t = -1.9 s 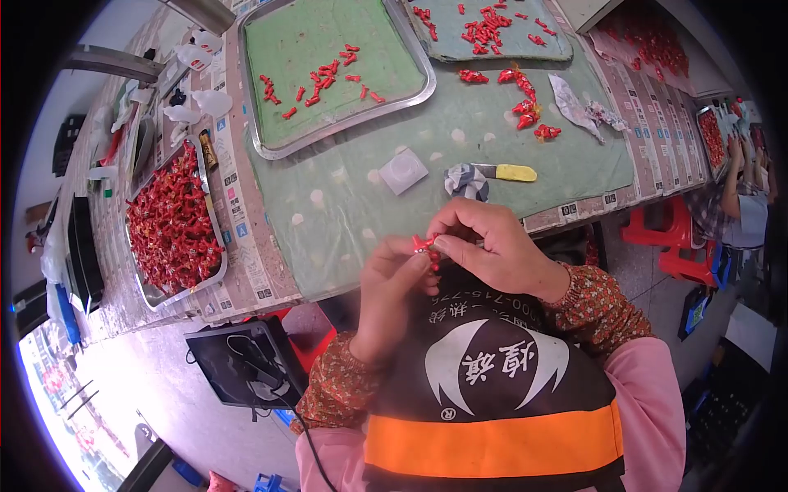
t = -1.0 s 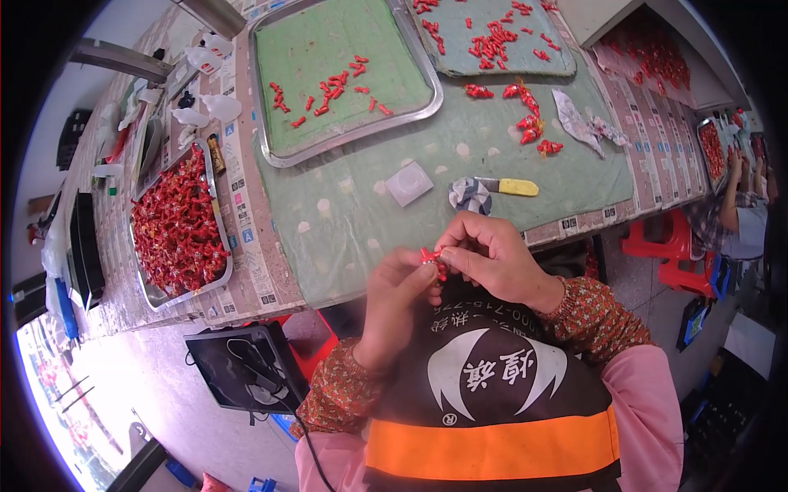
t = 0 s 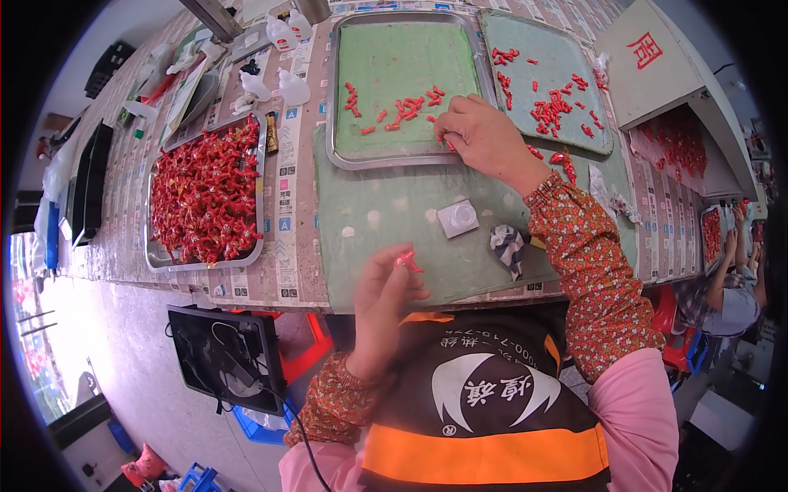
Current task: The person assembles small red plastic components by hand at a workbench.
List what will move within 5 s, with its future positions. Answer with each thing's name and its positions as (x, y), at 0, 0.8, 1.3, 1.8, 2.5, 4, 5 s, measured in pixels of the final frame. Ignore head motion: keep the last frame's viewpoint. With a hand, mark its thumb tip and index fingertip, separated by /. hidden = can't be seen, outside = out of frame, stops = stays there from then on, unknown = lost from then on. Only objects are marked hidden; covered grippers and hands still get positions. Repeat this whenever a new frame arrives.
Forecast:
red plastic figurine body: (406, 260) (416, 263) (428, 266) (426, 264) (426, 265) (441, 286) (442, 290)
small red plastic limb piece: (445, 134) (450, 129) (482, 160) hidden hidden (480, 134) (480, 134)
small red plastic limb piece: (432, 119) (432, 119) (432, 119) (432, 119) (434, 120) (454, 283) (460, 282)
left hand: (402, 268)/(406, 248) (408, 268)/(407, 250) (418, 269)/(415, 255) (416, 267)/(413, 253) (420, 270)/(413, 252) (450, 293)/(449, 278) (449, 295)/(445, 284)
right hand: (451, 135)/(446, 132) (458, 133)/(461, 127) (489, 165)/(494, 159) (466, 136)/(472, 132) (451, 118)/(453, 114) (469, 295)/(467, 282) (469, 287)/(467, 282)

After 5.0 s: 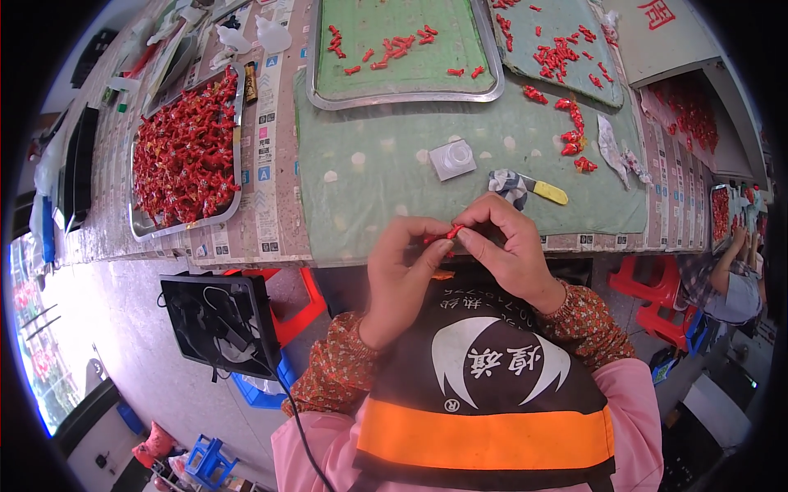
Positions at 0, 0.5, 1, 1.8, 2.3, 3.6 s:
red plastic figurine body: (436, 240) (442, 242) (433, 228) (428, 224) (436, 222) (440, 235)
small red plastic limb piece: (456, 230) (456, 235) (479, 151) (470, 152) (486, 177) (460, 230)
left hand: (444, 245)/(439, 233) (443, 247)/(443, 236) (429, 231)/(421, 206) (424, 225)/(427, 211) (426, 222)/(432, 209) (442, 243)/(444, 222)
right hand: (465, 237)/(464, 231) (468, 239)/(471, 234) (493, 158)/(496, 148) (486, 159)/(490, 152) (500, 175)/(501, 181) (475, 231)/(475, 221)

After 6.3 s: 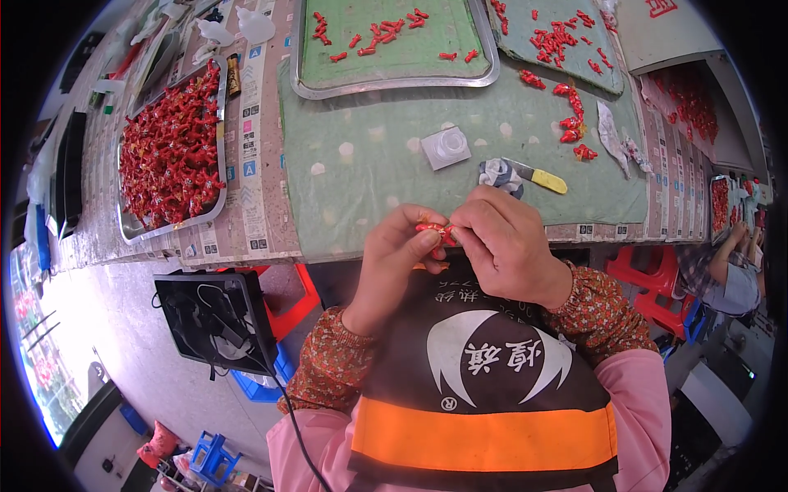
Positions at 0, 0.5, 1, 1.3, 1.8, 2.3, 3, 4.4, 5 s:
small red plastic limb piece: (448, 229) (448, 229) (449, 227) (449, 227) (463, 227) (456, 244) (453, 243) (436, 230) (436, 228)

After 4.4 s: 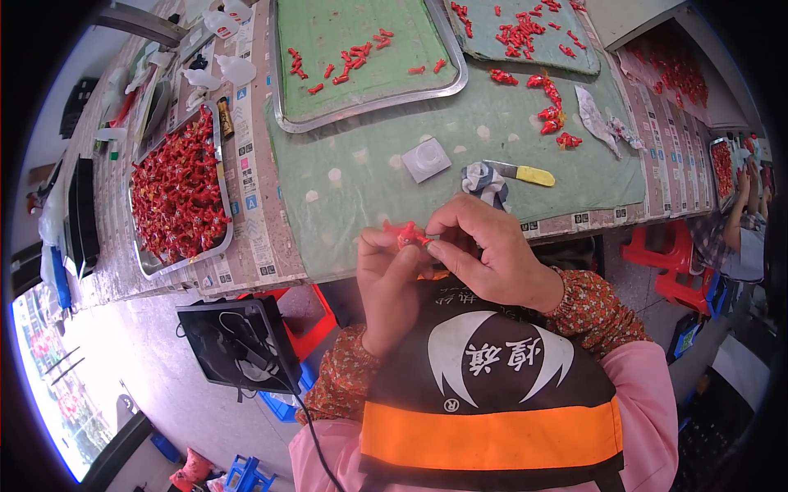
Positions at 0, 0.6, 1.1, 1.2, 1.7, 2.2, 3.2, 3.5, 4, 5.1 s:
red plastic figurine body: (408, 235) (409, 234) (411, 233) (410, 235) (408, 240) (428, 248) (432, 262) (433, 262) (420, 243) hidden
left hand: (408, 251)/(390, 238) (403, 244)/(398, 244) (410, 245)/(400, 242) (413, 246)/(399, 241) (411, 247)/(410, 228) (419, 249)/(431, 242) (422, 257)/(432, 251) (424, 258)/(432, 250) (417, 246)/(422, 239) (144, 229)/(140, 233)
right hand: (438, 249)/(438, 231) (440, 243)/(442, 235) (441, 240)/(446, 233) (442, 241)/(447, 232) (454, 223)/(445, 212) (444, 232)/(441, 225) (445, 243)/(446, 240) (446, 244)/(447, 240) (448, 229)/(442, 221) (521, 172)/(520, 161)

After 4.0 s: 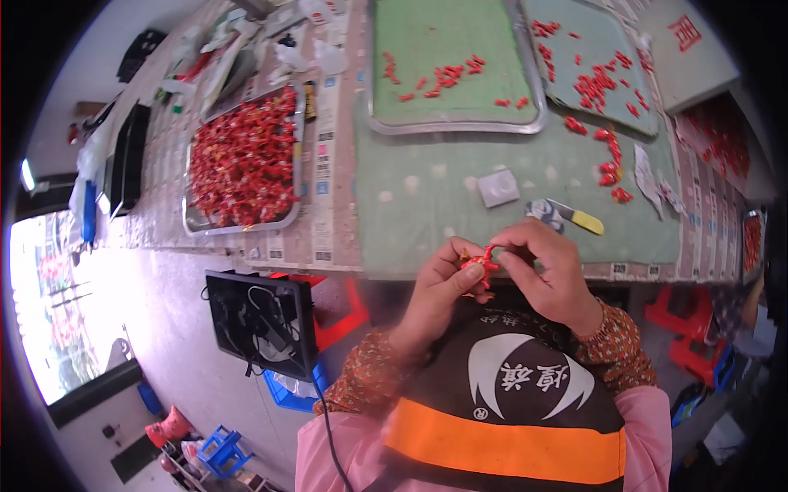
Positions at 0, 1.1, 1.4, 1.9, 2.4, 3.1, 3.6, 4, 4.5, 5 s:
red plastic figurine body: (575, 125) (575, 125) (578, 128) (562, 163) (510, 259) (473, 242) (471, 242) (471, 231) stops
small red plastic limb piece: hidden (555, 76) (555, 76) (555, 76) (555, 76) (548, 70) (556, 102) (531, 168) (515, 184) (509, 184)
left hand: (477, 264)/(481, 259) (200, 186)/(193, 189) (278, 214)/(271, 211) (470, 252)/(467, 227) (495, 267)/(497, 259) (468, 254)/(479, 236) (465, 249)/(476, 235) (467, 242)/(477, 225) stops
right hand: (508, 255)/(506, 246) (577, 216)/(579, 207) (591, 152)/(592, 139) (566, 177)/(567, 163) (532, 249)/(524, 233) (557, 76)/(553, 71) (564, 107)/(566, 100) (543, 175)/(541, 166) (530, 186)/(533, 181) (525, 184)/(530, 181)

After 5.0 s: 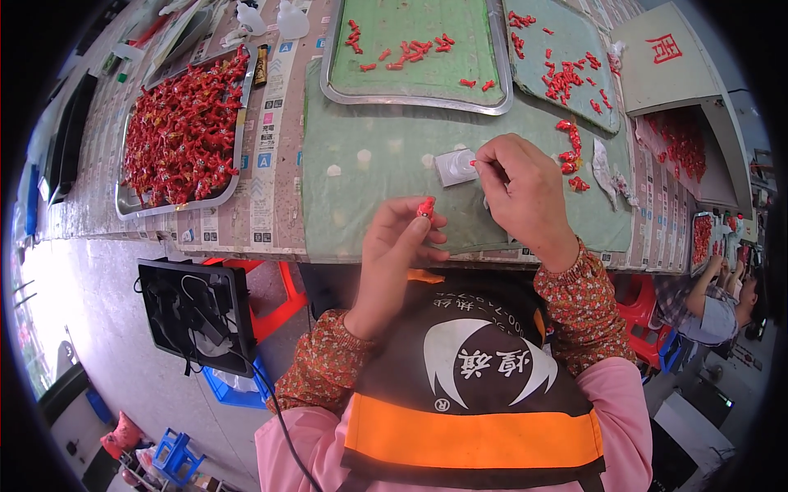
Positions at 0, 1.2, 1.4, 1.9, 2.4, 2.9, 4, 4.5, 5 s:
red plastic figurine body: (426, 209) (439, 221) (439, 223) (432, 232) (438, 242) (441, 261) (446, 270) hidden hidden
small red plastic limb piece: (473, 162) (488, 209) (476, 217) (456, 234) (460, 240) (457, 252) (456, 262) hidden hidden
left hand: (421, 219)/(428, 202) (432, 229)/(432, 212) (430, 232)/(431, 215) (428, 242)/(421, 223) (432, 251)/(424, 230) (429, 253)/(431, 243) (430, 265)/(439, 259) (422, 266)/(428, 268) (405, 268)/(418, 251)
right hand: (486, 165)/(493, 161) (496, 206)/(491, 208) (482, 219)/(479, 218) (458, 238)/(459, 234) (457, 244)/(462, 240) (455, 256)/(464, 254) (452, 266)/(459, 263) (440, 275)/(445, 274) (444, 287)/(445, 281)

